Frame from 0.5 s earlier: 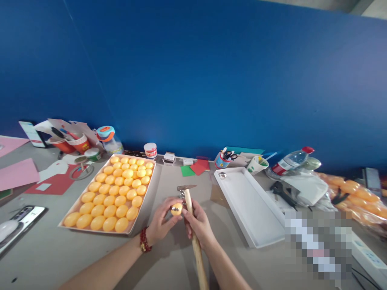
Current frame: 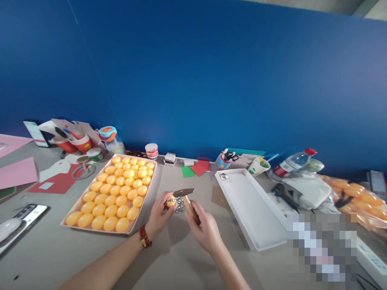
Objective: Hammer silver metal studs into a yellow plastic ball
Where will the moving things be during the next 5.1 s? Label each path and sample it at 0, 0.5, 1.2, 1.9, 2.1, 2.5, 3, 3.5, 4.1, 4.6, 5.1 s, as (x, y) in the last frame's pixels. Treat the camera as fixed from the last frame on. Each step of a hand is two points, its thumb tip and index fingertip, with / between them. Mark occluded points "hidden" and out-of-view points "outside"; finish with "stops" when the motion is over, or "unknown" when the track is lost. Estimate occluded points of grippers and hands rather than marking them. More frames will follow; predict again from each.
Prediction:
yellow plastic ball with silver studs: (171, 201) (169, 201) (169, 201) (175, 205) (181, 209) (186, 214) (183, 198) (181, 196) (178, 197) stops
wooden-handled hammer: (197, 217) (190, 218) (190, 218) (202, 228) (205, 235) (206, 232) (197, 228) (193, 226) (194, 217) (192, 223) (190, 225)
left hand: (176, 204)/(177, 194) (175, 203)/(176, 194) (174, 202)/(176, 194) (177, 210)/(181, 197) (181, 219)/(180, 196) (190, 225)/(192, 207) (185, 204)/(187, 191) (183, 202)/(185, 191) (181, 202)/(184, 192) (180, 202)/(181, 190) (179, 202)/(180, 193)
right hand: (188, 214)/(186, 206) (185, 217)/(183, 205) (187, 216)/(184, 204) (190, 211)/(190, 203) (188, 214)/(192, 200) (190, 217)/(190, 198) (183, 198)/(185, 194) (184, 194)/(184, 196) (182, 199)/(189, 189) (180, 199)/(187, 191) (183, 198)/(185, 192)

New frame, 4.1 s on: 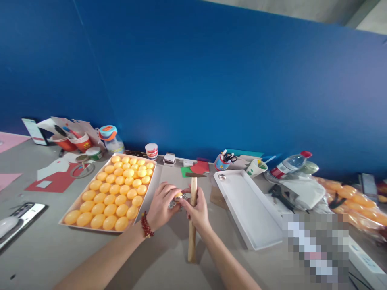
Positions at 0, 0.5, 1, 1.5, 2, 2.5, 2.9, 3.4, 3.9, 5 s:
yellow plastic ball with silver studs: (178, 196) (178, 197) (176, 198) (177, 198) (174, 194) (172, 192) (172, 192) (173, 192) (173, 191) (182, 205)
wooden-handled hammer: (193, 216) (191, 222) (189, 224) (190, 225) (195, 223) (195, 210) (195, 211) (195, 210) (196, 210) (196, 235)
left hand: (180, 201)/(183, 191) (179, 201)/(181, 189) (178, 201)/(180, 192) (178, 204)/(181, 192) (175, 200)/(175, 186) (175, 196)/(174, 185) (175, 196)/(174, 185) (175, 196)/(174, 185) (175, 196)/(174, 185) (185, 213)/(187, 199)
right hand: (181, 198)/(188, 189) (180, 198)/(186, 190) (182, 197)/(184, 192) (182, 198)/(182, 192) (185, 194)/(185, 192) (191, 207)/(189, 200) (191, 207)/(188, 199) (191, 207)/(189, 199) (191, 207)/(190, 198) (185, 204)/(187, 204)

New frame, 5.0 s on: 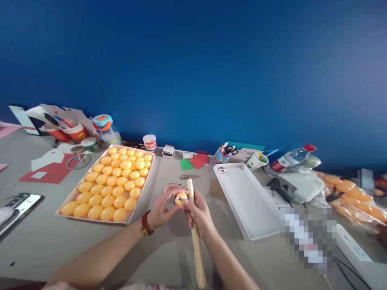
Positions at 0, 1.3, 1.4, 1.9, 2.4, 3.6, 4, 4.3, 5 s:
yellow plastic ball with silver studs: (181, 198) (181, 200) (181, 199) (175, 189) (173, 187) (182, 197) stops
wooden-handled hammer: (195, 227) (195, 227) (195, 226) (201, 211) (196, 206) (195, 223) stops
left hand: (183, 206)/(185, 192) (183, 209)/(184, 193) (182, 207)/(183, 191) (177, 195)/(175, 183) (175, 191)/(173, 180) (184, 204)/(186, 194) stops
right hand: (184, 197)/(186, 197) (187, 199)/(185, 195) (187, 199)/(185, 194) (193, 200)/(192, 192) (189, 203)/(187, 194) (186, 196)/(186, 195) stops

